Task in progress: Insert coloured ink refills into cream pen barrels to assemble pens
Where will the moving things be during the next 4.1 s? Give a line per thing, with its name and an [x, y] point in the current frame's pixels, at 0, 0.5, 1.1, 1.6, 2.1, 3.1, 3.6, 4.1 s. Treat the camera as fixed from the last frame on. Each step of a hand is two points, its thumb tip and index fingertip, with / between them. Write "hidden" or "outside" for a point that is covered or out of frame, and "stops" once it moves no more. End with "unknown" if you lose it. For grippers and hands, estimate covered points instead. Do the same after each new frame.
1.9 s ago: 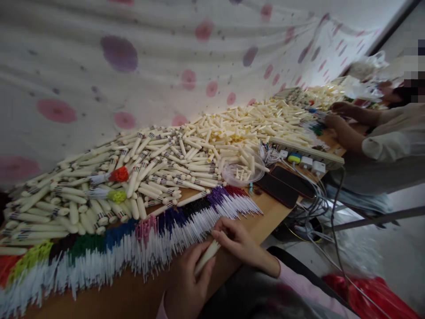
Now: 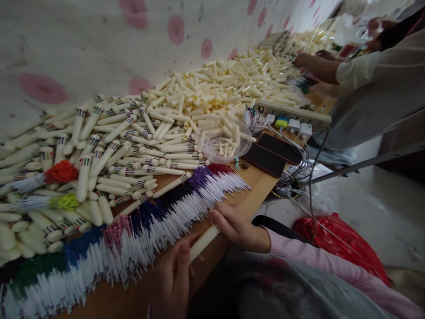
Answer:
cream pen barrel: [203, 244] [205, 240] [205, 252] [192, 272] [195, 276] [196, 276] [196, 299] [203, 314]
left hand: [191, 241]/[195, 235] [191, 244]/[196, 243] [190, 269]/[191, 255] [173, 287]/[188, 265] [179, 285]/[194, 267] [189, 302]/[192, 271] [197, 311]/[203, 293] [204, 306]/outside
right hand: [210, 214]/[219, 225] [215, 212]/[223, 225] [217, 219]/[225, 234] [202, 241]/[217, 247] [193, 245]/[211, 249] [200, 245]/[215, 255] [197, 267]/[207, 270] [196, 281]/[208, 281]

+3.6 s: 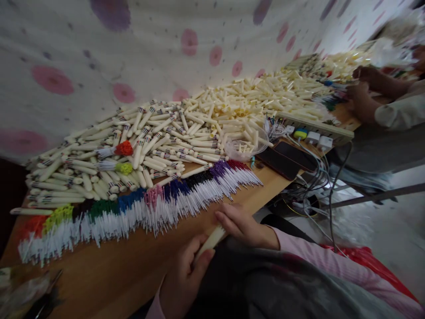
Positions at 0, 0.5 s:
cream pen barrel: [211, 242] [215, 250]
left hand: [211, 247]/[214, 247] [217, 246]/[216, 271]

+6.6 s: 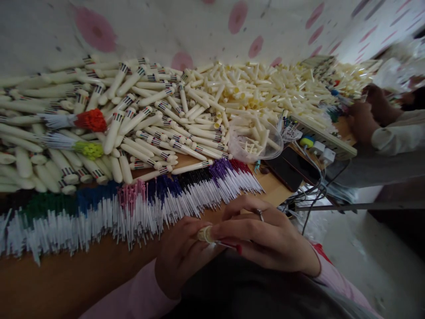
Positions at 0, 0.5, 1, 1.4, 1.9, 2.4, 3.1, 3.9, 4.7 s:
cream pen barrel: [205, 235] [204, 232] [204, 233] [203, 235] [209, 224] [206, 231] stops
red ink refill: [226, 245] [214, 235] [212, 230] hidden hidden hidden hidden hidden hidden
left hand: [204, 236]/[213, 230] [200, 232]/[213, 228] [197, 230]/[201, 225] [197, 234]/[199, 232] [200, 232]/[205, 228] [195, 233]/[201, 238] [196, 240]/[204, 246] [199, 234]/[208, 220] [205, 238]/[209, 225]
right hand: [230, 242]/[210, 232] [223, 246]/[217, 234] [222, 237]/[218, 234] [219, 230]/[215, 229] [227, 221]/[218, 219] [225, 230]/[218, 230] [223, 233]/[219, 234] [240, 220]/[232, 219] [236, 176]/[233, 179]

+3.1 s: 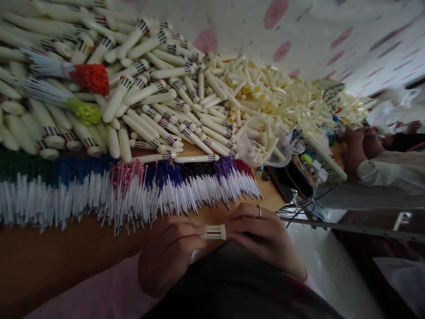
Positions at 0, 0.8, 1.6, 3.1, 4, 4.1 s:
cream pen barrel: [210, 232] [211, 230] [209, 229] [204, 245] [201, 232] [203, 232]
purple ink refill: hidden hidden hidden [235, 268] [204, 233] [205, 232]
left hand: [199, 238]/[205, 245] [199, 230]/[211, 218] [205, 235]/[210, 222] [204, 242]/[208, 233] [193, 230]/[195, 225] [194, 231]/[195, 225]
right hand: [227, 234]/[222, 235] [249, 224]/[238, 220] [241, 177]/[236, 179] [226, 256]/[218, 250] [231, 244]/[228, 229] [228, 243]/[226, 232]

